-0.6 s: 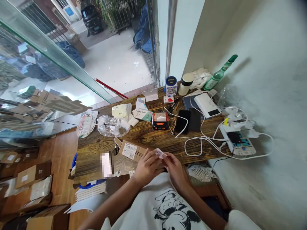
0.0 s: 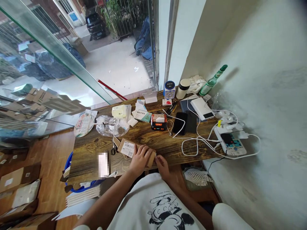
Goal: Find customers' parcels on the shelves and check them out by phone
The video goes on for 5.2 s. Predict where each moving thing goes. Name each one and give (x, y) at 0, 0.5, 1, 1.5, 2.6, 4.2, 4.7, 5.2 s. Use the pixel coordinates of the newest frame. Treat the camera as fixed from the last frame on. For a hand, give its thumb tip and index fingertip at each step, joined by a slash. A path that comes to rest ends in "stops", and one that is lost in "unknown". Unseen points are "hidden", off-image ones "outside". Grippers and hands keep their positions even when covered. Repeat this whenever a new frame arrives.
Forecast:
smartphone: (104, 164) (104, 164) (104, 164) (104, 164) (104, 161) (102, 196) (104, 202) (105, 203)
left hand: (149, 158)/(152, 149) (119, 166)/(115, 157) (109, 177)/(108, 167) (107, 176)/(108, 168) (112, 164)/(99, 159) (86, 210)/(97, 190) (82, 217)/(98, 190) (83, 218)/(99, 191)

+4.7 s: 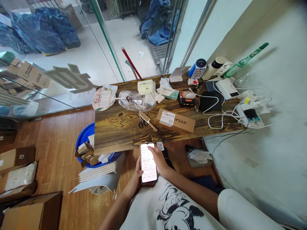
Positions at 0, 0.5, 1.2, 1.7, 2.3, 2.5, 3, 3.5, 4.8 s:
smartphone: (148, 163) (150, 163) (150, 163) (148, 162) (143, 160) (144, 161) (148, 162) (155, 161) (149, 161)
white number label 5810: (160, 146) (160, 146) (160, 146) (160, 146) (166, 142) (167, 141) (169, 142) stops
left hand: (143, 169)/(144, 152) (145, 170)/(146, 152) (146, 170)/(145, 153) (144, 168)/(141, 153) (139, 166)/(137, 152) (141, 165)/(138, 152) (146, 169)/(141, 154) (154, 169)/(148, 152) (148, 169)/(144, 153)
right hand: (147, 145)/(147, 147) (154, 146)/(151, 149) (149, 152)/(150, 147) (162, 146)/(161, 148) (165, 141)/(167, 142) (165, 136)/(167, 137) (163, 145)/(166, 147) (157, 151)/(154, 150) (156, 173)/(149, 154)

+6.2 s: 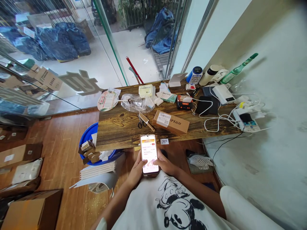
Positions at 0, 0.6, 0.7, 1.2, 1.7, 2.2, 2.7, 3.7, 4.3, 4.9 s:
smartphone: (149, 155) (150, 154) (151, 155) (151, 154) (151, 154) (148, 152) (130, 142) stops
white number label 5809: hidden hidden hidden hidden hidden hidden (142, 144) (143, 142) (139, 140) (124, 154)
left hand: (146, 159)/(142, 145) (145, 165)/(144, 145) (146, 165)/(146, 146) (147, 165)/(148, 146) (147, 164)/(147, 145) (144, 161)/(144, 145) (130, 141)/(130, 140) (143, 141)/(143, 141) (144, 141)/(139, 139) (127, 152)/(123, 154)
right hand: (153, 163)/(147, 147) (151, 154)/(148, 147) (153, 146)/(148, 145) (155, 143)/(151, 147) (155, 144)/(151, 146) (155, 142)/(153, 147) (166, 140)/(165, 141) (166, 141)/(165, 142) (164, 140)/(165, 144) (158, 142)/(161, 147)

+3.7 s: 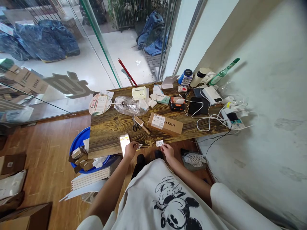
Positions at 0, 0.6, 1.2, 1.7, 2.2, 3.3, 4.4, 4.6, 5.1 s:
white number label 5810: (160, 143) (158, 144) (156, 147) stops
white number label 5809: (139, 146) (135, 144) (119, 160) (114, 160) (110, 164) (106, 159) (107, 160) stops
left hand: (138, 144)/(138, 144) (139, 145)/(135, 143) (122, 158)/(118, 160) (116, 160)/(114, 159) (112, 164)/(110, 163) (110, 160)/(107, 158) stops
right hand: (162, 143)/(161, 144) (159, 143)/(160, 146) (154, 145)/(157, 149) (135, 158)/(138, 157) (126, 148)/(126, 141) (128, 153)/(131, 142) (129, 150)/(130, 143) (132, 148)/(130, 143) (127, 150)/(130, 143)

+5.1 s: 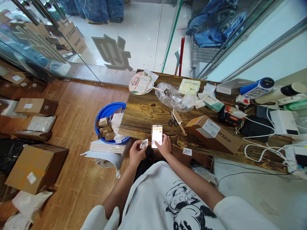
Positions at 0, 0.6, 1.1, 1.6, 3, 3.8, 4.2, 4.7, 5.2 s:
white number label 5809: (144, 144) (144, 144) (144, 144) (145, 144) (144, 143) (143, 144) (142, 142) (140, 127) (141, 129)
left hand: (147, 146)/(143, 142) (147, 146)/(143, 142) (148, 146)/(144, 143) (148, 146)/(145, 143) (147, 145)/(144, 142) (146, 144)/(142, 142) (144, 142)/(141, 140) (142, 128)/(140, 126) (143, 130)/(141, 128)
right hand: (156, 140)/(161, 134) (158, 140)/(161, 135) (161, 131)/(162, 134) (162, 133)/(163, 134) (159, 143)/(160, 134) (160, 143)/(161, 133) (160, 142)/(162, 133) (160, 135)/(162, 135) (161, 136)/(162, 134)

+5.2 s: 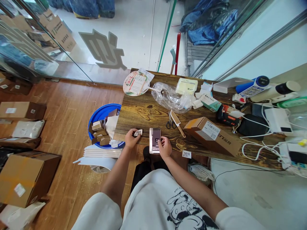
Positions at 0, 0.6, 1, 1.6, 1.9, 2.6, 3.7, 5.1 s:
right hand: (159, 140)/(160, 137) (159, 145)/(160, 137) (158, 144)/(160, 135) (151, 138)/(151, 131) (153, 141)/(157, 131) (150, 138)/(151, 129) (154, 143)/(154, 134) (154, 149)/(160, 138)

